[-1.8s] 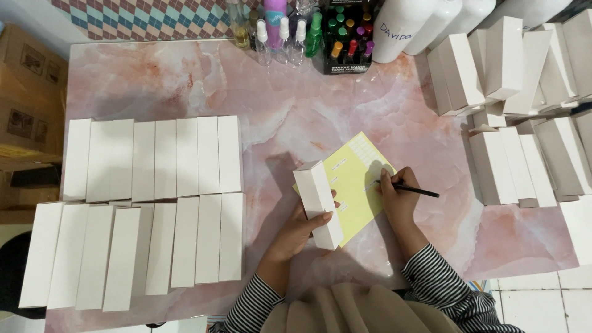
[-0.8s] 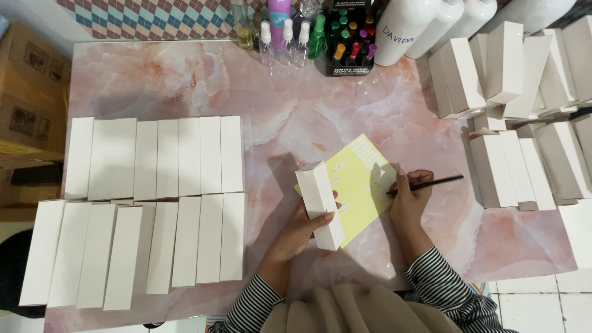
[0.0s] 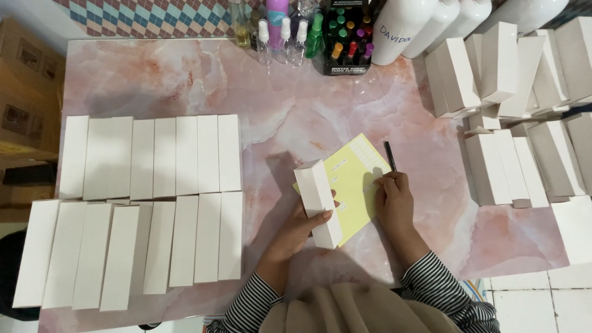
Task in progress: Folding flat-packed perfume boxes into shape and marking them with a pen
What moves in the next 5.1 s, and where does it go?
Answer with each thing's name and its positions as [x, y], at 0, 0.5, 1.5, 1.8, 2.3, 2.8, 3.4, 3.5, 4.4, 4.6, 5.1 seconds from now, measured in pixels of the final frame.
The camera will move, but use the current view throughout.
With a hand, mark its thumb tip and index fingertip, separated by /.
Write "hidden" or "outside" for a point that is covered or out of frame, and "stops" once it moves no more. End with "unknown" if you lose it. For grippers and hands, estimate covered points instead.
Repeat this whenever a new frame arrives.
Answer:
white perfume box: [317, 203] [317, 204] [310, 202] [334, 229] [341, 244] [346, 247] [347, 247] [347, 247] [346, 244] [325, 223] [318, 225]
small white label sticker: [371, 186] [370, 187] [377, 181] [371, 210] [359, 255] [359, 269] [357, 264] [358, 263] [351, 249] [326, 215] hidden
left hand: [332, 213]/[328, 194] [332, 214]/[328, 195] [337, 222]/[318, 194] [347, 237]/[325, 208] [353, 244]/[335, 218] [354, 244]/[339, 212] [350, 241]/[341, 211] [351, 241]/[342, 211] [351, 239]/[333, 209] [343, 240]/[308, 195] [306, 209]/[331, 216]
right hand: [382, 187]/[377, 182] [381, 186]/[376, 183] [384, 185]/[387, 180] [375, 212]/[384, 204] [366, 256]/[370, 250] [364, 270]/[370, 273] [367, 260]/[367, 261] [366, 260]/[367, 262] [361, 229]/[370, 225] [357, 233]/[355, 208] [330, 241]/[316, 217]

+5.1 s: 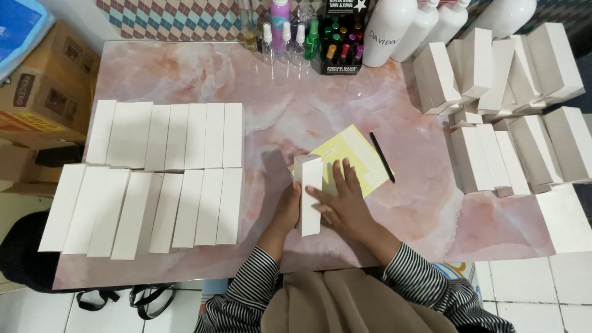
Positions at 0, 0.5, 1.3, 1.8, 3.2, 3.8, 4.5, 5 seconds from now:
white perfume box: [308, 194] [315, 199] [330, 207] [328, 196] [319, 219] [332, 198] [285, 196] [214, 207]
left hand: [297, 177]/[321, 189] [305, 183]/[320, 198] [302, 180]/[303, 159] [324, 198]/[316, 164] [315, 188]/[315, 167] [299, 178]/[304, 158] [268, 238]/[245, 214] [182, 257]/[138, 258]
right hand: [318, 208]/[307, 188] [319, 186]/[323, 167] [317, 214]/[320, 193] [325, 191]/[314, 180] [328, 196]/[329, 171] [332, 207]/[347, 173] [285, 209]/[287, 181] [192, 200]/[190, 175]

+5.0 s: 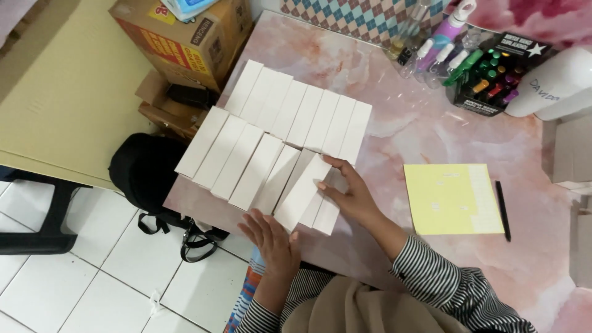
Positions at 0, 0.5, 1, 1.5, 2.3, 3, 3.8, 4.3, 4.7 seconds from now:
white perfume box: [302, 192] [277, 177] [275, 178] stops
white perfume box: outside outside outside outside outside outside [580, 261] [509, 265] [472, 259]
left hand: [294, 231]/[267, 217] [276, 217]/[239, 207] [282, 216]/[238, 209] [378, 238]/[346, 214] [457, 271]/[470, 239] [588, 285]/outside [589, 271]/[569, 243] [507, 286]/[518, 261] [463, 277]/[480, 257]
right hand: [321, 184]/[324, 160] [287, 167]/[290, 143] [296, 168]/[299, 147] [409, 210]/[415, 197] [467, 259]/[472, 242] [574, 278]/outside [568, 295]/[571, 282] [554, 270]/[547, 258] [506, 251]/[503, 251]

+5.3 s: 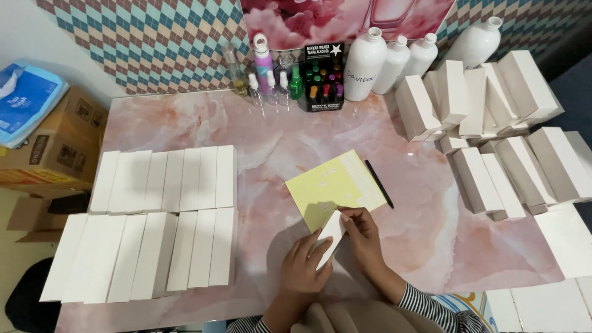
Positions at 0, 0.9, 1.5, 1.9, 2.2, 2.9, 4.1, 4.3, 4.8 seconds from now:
white perfume box: [329, 239] [311, 236] [326, 225] [325, 225] [328, 228] [333, 235] [347, 217] [315, 241] [318, 234]
left hand: [327, 256]/[330, 239] [302, 236]/[297, 217] [334, 268]/[321, 229] [325, 266]/[311, 224] [318, 267]/[313, 226] [326, 286]/[317, 226] [294, 239]/[296, 218] [289, 242]/[303, 221] [309, 246]/[305, 219]
right hand: [345, 217]/[342, 216] [309, 241]/[318, 206] [329, 198]/[334, 185] [329, 211]/[352, 177] [346, 193]/[354, 181] [344, 194]/[350, 192] [346, 234]/[367, 218] [314, 281]/[307, 275] [319, 271]/[311, 243]

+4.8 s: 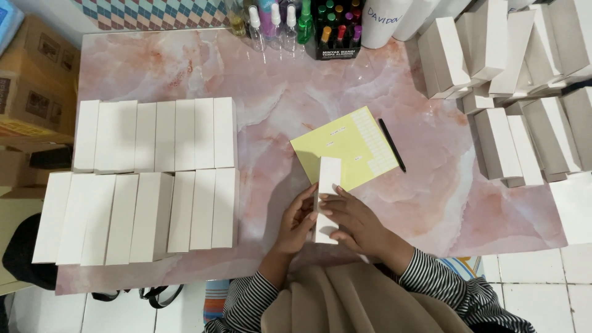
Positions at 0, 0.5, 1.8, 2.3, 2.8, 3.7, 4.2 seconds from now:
white perfume box: [327, 200] [325, 198] [311, 207] [305, 212] [308, 216] [324, 196] [333, 199]
left hand: [317, 211]/[313, 183] [316, 215]/[317, 187] [288, 196]/[284, 172] [296, 192]/[297, 173] [303, 194]/[307, 180] [286, 193]/[292, 174] [291, 196]/[300, 174]
right hand: [330, 238]/[322, 211] [334, 183]/[340, 157] [308, 234]/[299, 214] [315, 208]/[311, 181] [319, 197]/[317, 168] [340, 214]/[365, 194] [320, 215]/[332, 181]

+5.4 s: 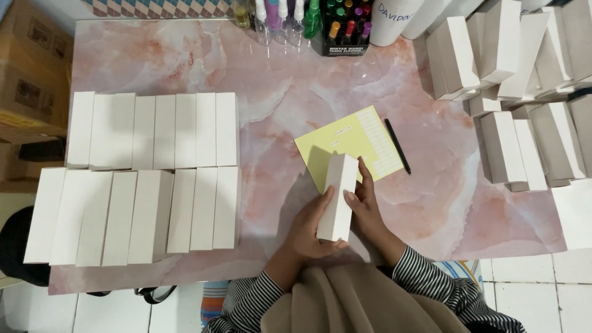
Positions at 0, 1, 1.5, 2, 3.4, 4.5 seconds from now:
white perfume box: [338, 197] [336, 199] [303, 202] [303, 200] [309, 192] [309, 195]
black pen: [398, 145] [398, 145] [398, 145] [398, 145] [404, 141] [429, 171]
left hand: [348, 249]/[329, 186] [309, 201]/[291, 177] [299, 196]/[284, 171] [298, 194]/[283, 170] [320, 202]/[310, 178] [393, 237]/[385, 199]
right hand: [348, 194]/[360, 161] [339, 217]/[365, 189] [318, 229]/[296, 226] [310, 247]/[300, 201] [406, 161]/[406, 149] [402, 161]/[420, 164]

